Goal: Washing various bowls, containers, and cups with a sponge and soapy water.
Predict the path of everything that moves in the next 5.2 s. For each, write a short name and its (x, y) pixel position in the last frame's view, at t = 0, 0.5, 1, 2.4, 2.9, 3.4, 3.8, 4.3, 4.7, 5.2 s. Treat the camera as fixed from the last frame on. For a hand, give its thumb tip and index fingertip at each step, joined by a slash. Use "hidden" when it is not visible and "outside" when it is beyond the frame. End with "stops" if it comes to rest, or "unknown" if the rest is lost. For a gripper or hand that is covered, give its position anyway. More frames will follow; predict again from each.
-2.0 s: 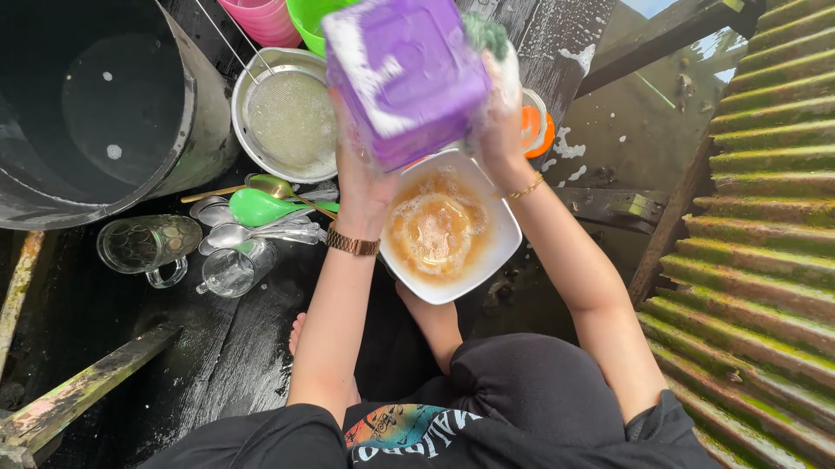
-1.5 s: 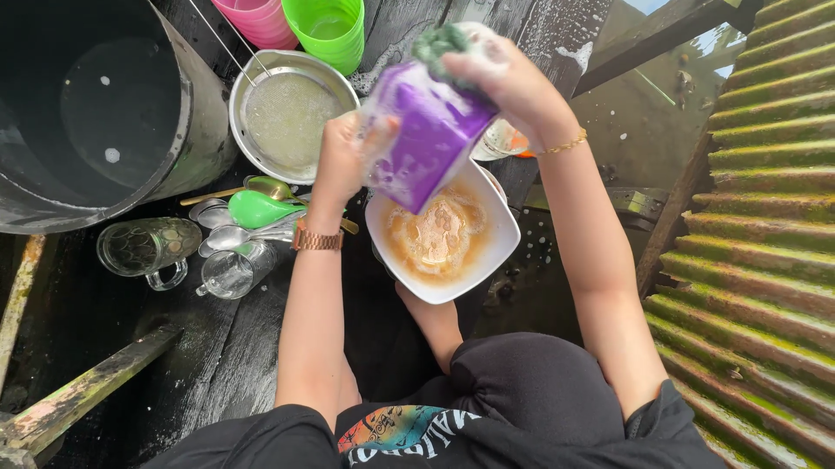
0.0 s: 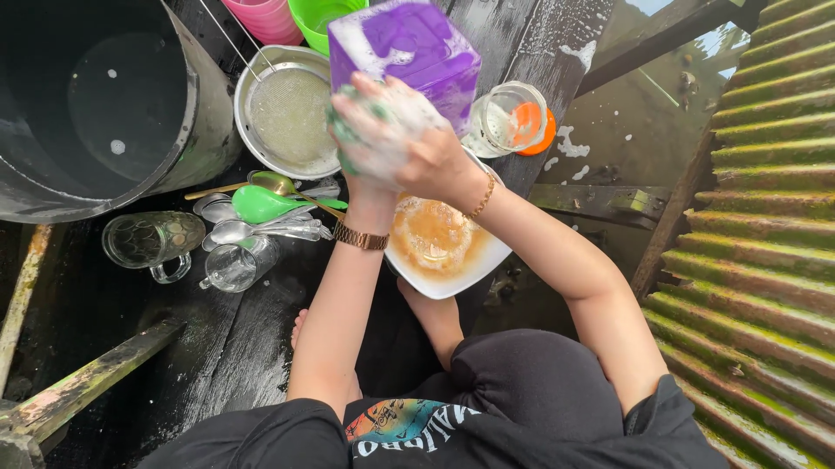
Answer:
purple square plastic container: (407, 63) (397, 117) (381, 101) (455, 211) (448, 213) stops
green soapy sponge: (363, 128) (382, 43) (415, 83) (513, 106) (504, 112) (500, 124) stops
green ribbed plastic pitcher: (322, 18) (322, 18) (322, 18) (322, 18) (322, 18) (322, 18) (335, 34) (419, 45) (494, 23) outside
left hand: (374, 115)/(370, 84) (359, 100)/(354, 82) (332, 98)/(361, 80) (470, 257)/(468, 255) (441, 187)/(432, 182) (326, 103)/(310, 88) (347, 62)/(345, 32) (379, 103)/(391, 93) (402, 99)/(420, 83) (433, 76)/(448, 20)
right hand: (368, 142)/(337, 128) (374, 56)/(375, 18) (412, 101)/(406, 57) (501, 110)/(504, 91) (491, 119)/(491, 106) (505, 97)/(505, 88) (505, 94)/(503, 86) (499, 69)/(506, 38) (480, 47)/(490, 45) (600, 3)/(570, 29)

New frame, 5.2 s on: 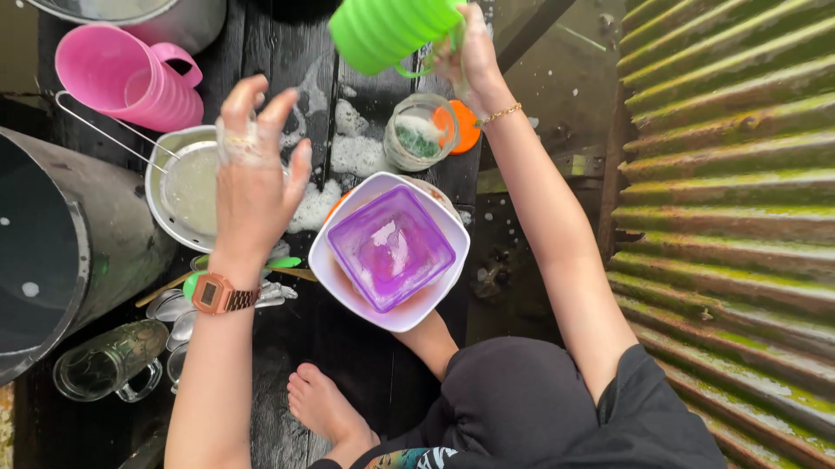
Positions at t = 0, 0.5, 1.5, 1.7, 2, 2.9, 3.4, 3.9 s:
green soapy sponge: (417, 135) (417, 135) hidden hidden hidden hidden (397, 118) (429, 110)
green ribbed plastic pitcher: (394, 29) (420, 16) (236, 57) (107, 162) (10, 290) (83, 336) (103, 332) (123, 323)
left hand: (303, 143)/(288, 92) (317, 155)/(308, 114) (301, 173)/(290, 118) (249, 191)/(249, 152) (178, 220)/(175, 199) (157, 238)/(139, 221) (180, 230)/(157, 232) (183, 232)/(159, 234)
right hand: (462, 0)/(444, 33) (452, 40)/(447, 41) (349, 75)/(325, 87) (294, 122)/(264, 139) (281, 162)/(264, 197) (414, 145)/(413, 135) (399, 106)/(393, 90) (431, 92)/(424, 87)

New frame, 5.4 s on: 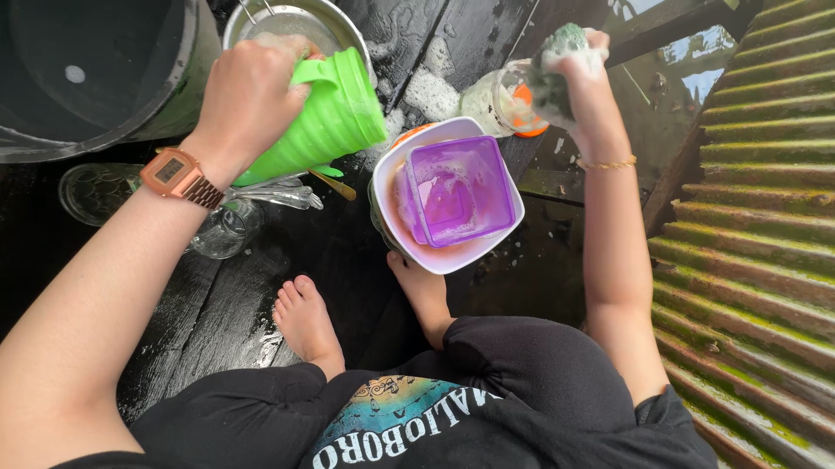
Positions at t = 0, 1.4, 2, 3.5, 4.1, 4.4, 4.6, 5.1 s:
green ribbed plastic pitcher: (318, 120) (400, 184) (381, 165) (372, 170) (381, 165) (383, 169) (378, 163) (369, 169)
left hand: (303, 83)/(312, 60) (457, 107)/(439, 100) (431, 76)/(399, 84) (412, 79)/(390, 82) (423, 77)/(396, 77) (427, 81)/(390, 81) (423, 67)/(379, 71) (422, 73)/(376, 80)
right hand: (556, 58)/(568, 40) (412, 216)/(398, 204) (389, 183)/(374, 170) (381, 206)/(364, 194) (385, 184)/(369, 169) (384, 168)/(363, 160) (381, 196)/(365, 186) (361, 199)/(340, 182)

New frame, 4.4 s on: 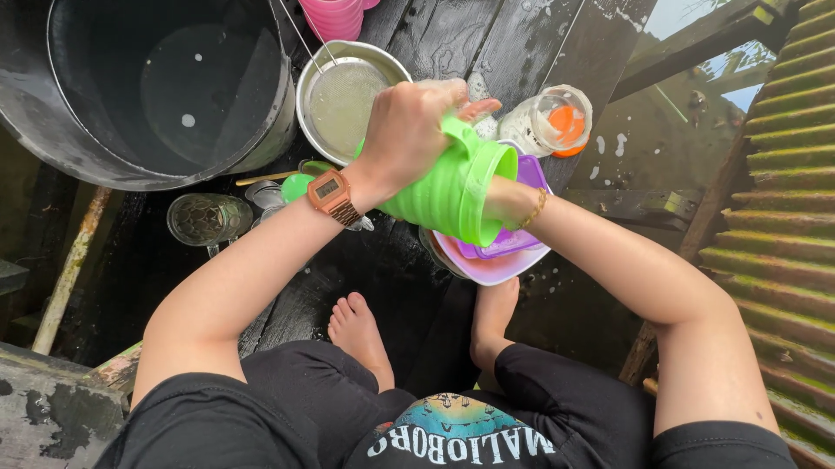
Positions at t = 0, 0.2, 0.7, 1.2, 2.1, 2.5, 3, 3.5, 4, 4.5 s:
green ribbed plastic pitcher: (446, 186) (440, 182) (432, 188) (430, 185) (408, 176) (404, 184) (408, 179) (406, 227) (415, 221) (416, 199)
left hand: (485, 110)/(451, 113) (480, 99)/(441, 106) (479, 104)/(438, 113) (482, 114)/(440, 120) (457, 105)/(418, 113) (451, 107)/(413, 119) (456, 112)/(419, 122) (469, 164)/(440, 171) (472, 154)/(446, 163) (465, 128)/(431, 138)
right hand: (436, 191)/(416, 185) (432, 217)/(417, 208) (417, 218)/(398, 204) (422, 189)/(409, 195) (431, 177)/(417, 180) (423, 189)/(406, 183) (431, 167)/(415, 169) (438, 234)/(409, 219) (428, 231)/(400, 213) (420, 237)/(397, 221)

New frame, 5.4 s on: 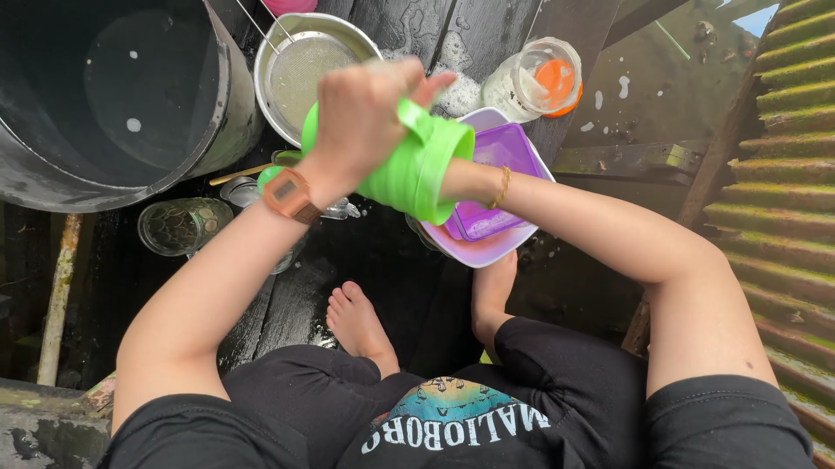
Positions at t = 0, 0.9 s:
left hand: (446, 78)/(401, 96) (433, 62)/(400, 84)

